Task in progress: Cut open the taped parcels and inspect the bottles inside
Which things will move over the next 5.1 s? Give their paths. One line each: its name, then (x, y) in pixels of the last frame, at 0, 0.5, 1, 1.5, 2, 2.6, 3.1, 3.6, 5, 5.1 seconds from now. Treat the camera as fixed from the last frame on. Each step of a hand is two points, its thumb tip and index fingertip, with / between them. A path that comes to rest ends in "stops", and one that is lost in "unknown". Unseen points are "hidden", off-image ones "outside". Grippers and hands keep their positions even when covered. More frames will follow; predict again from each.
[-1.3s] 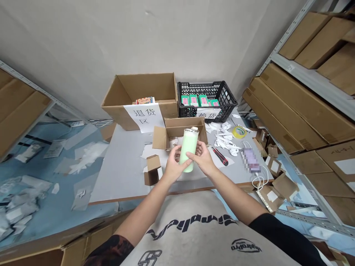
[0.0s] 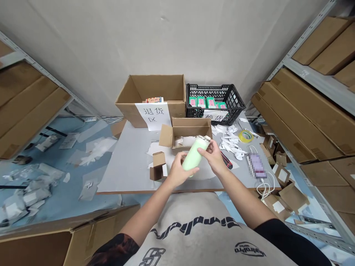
light green bottle: (195, 154) (187, 153) (177, 158) (159, 155) (158, 154) (163, 168) (163, 172) hidden (157, 172) hidden
left hand: (198, 169)/(189, 155) (193, 166)/(184, 158) (157, 173)/(159, 171) (170, 174)/(163, 175) (167, 176)/(168, 173) (165, 180)/(161, 176) (163, 180)/(160, 173) (162, 181)/(163, 177) (155, 179)/(151, 168) (156, 180)/(154, 170)
right hand: (201, 150)/(204, 141) (193, 154)/(196, 138) (180, 154)/(186, 140) (160, 157)/(167, 142) (159, 155)/(166, 141) (164, 173)/(170, 155) (161, 180)/(162, 168) (163, 175)/(158, 166) (164, 178)/(163, 169) (164, 178)/(162, 171)

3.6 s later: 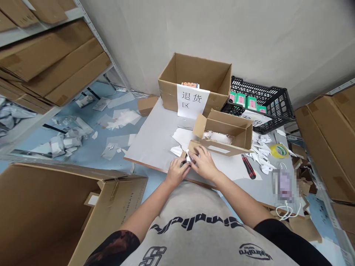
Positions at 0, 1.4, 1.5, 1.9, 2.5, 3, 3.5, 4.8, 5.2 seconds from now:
small green and pink product box: (189, 155) (188, 155) (189, 155) (189, 156) (188, 157) (190, 159) (190, 157) (279, 96) (263, 105)
left hand: (188, 168)/(190, 164) (183, 164)/(182, 152) (184, 165)/(185, 155) (184, 166)/(187, 160) (184, 166)/(186, 158) (183, 167)/(186, 151) (182, 166)/(187, 154) unknown
right hand: (192, 163)/(188, 152) (192, 166)/(192, 157) (192, 166)/(191, 159) (196, 150)/(199, 147) (191, 166)/(187, 158) (190, 169)/(195, 155) (190, 164)/(191, 154) (282, 97)/(285, 98) (264, 106)/(265, 107)

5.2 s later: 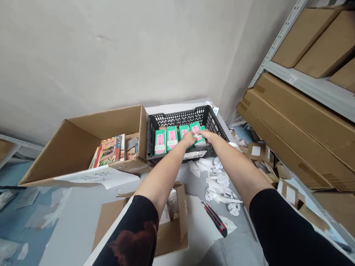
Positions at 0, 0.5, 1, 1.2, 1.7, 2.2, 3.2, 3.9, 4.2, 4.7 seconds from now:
open cardboard carton with padding: (158, 220) (158, 220) (158, 220) (158, 220) (160, 207) (160, 215) (306, 141) hidden hidden hidden
left hand: (197, 140)/(195, 135) (194, 144)/(195, 141) (81, 214)/(88, 198) (95, 234)/(102, 222) (130, 231)/(140, 225) (136, 256)/(138, 228) (242, 194)/(234, 165) outside outside outside
right hand: (196, 135)/(199, 134) (192, 141)/(194, 137) (192, 205)/(190, 192) (192, 217)/(191, 211) (191, 219)/(186, 212) (184, 239)/(189, 220) (311, 205)/(330, 191) (172, 249)/(173, 229) outside/(156, 255) (135, 256)/(140, 236)

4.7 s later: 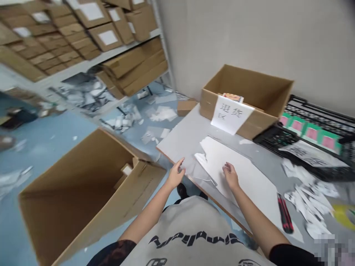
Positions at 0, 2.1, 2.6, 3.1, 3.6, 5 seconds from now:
taped cardboard parcel: hidden (116, 177) (95, 149) (196, 154) (235, 168) (189, 144)
left hand: (183, 169)/(183, 159) (113, 183)/(112, 186) (74, 168)/(77, 163) (178, 166)/(180, 157) (222, 174)/(222, 167) (89, 178)/(92, 176)

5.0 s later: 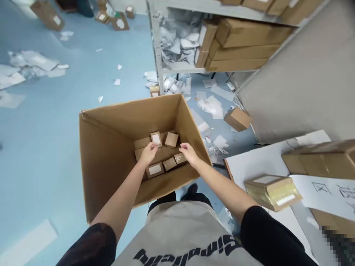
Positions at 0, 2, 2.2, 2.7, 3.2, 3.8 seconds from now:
taped parcel with large white label: (171, 139) (252, 149) (330, 212) (286, 222) (301, 227) (296, 224)
left hand: (157, 148)/(158, 146) (234, 166)/(233, 154) (311, 217)/(307, 198) (287, 226)/(292, 222) (289, 215)/(295, 213) (138, 140)/(138, 133)
right hand: (180, 150)/(180, 147) (301, 200)/(284, 178) outside/(350, 245) (306, 256)/(300, 245) (321, 250)/(329, 248) (178, 138)/(179, 132)

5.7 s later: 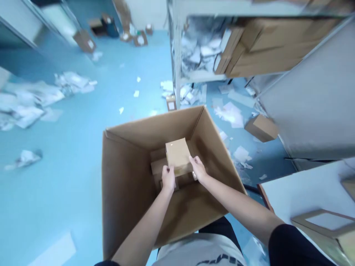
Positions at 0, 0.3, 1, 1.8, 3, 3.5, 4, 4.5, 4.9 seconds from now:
taped parcel with narrow white label: (179, 156) (263, 179) outside outside (335, 210) stops
left hand: (173, 165)/(174, 171) (250, 244)/(261, 244) unknown

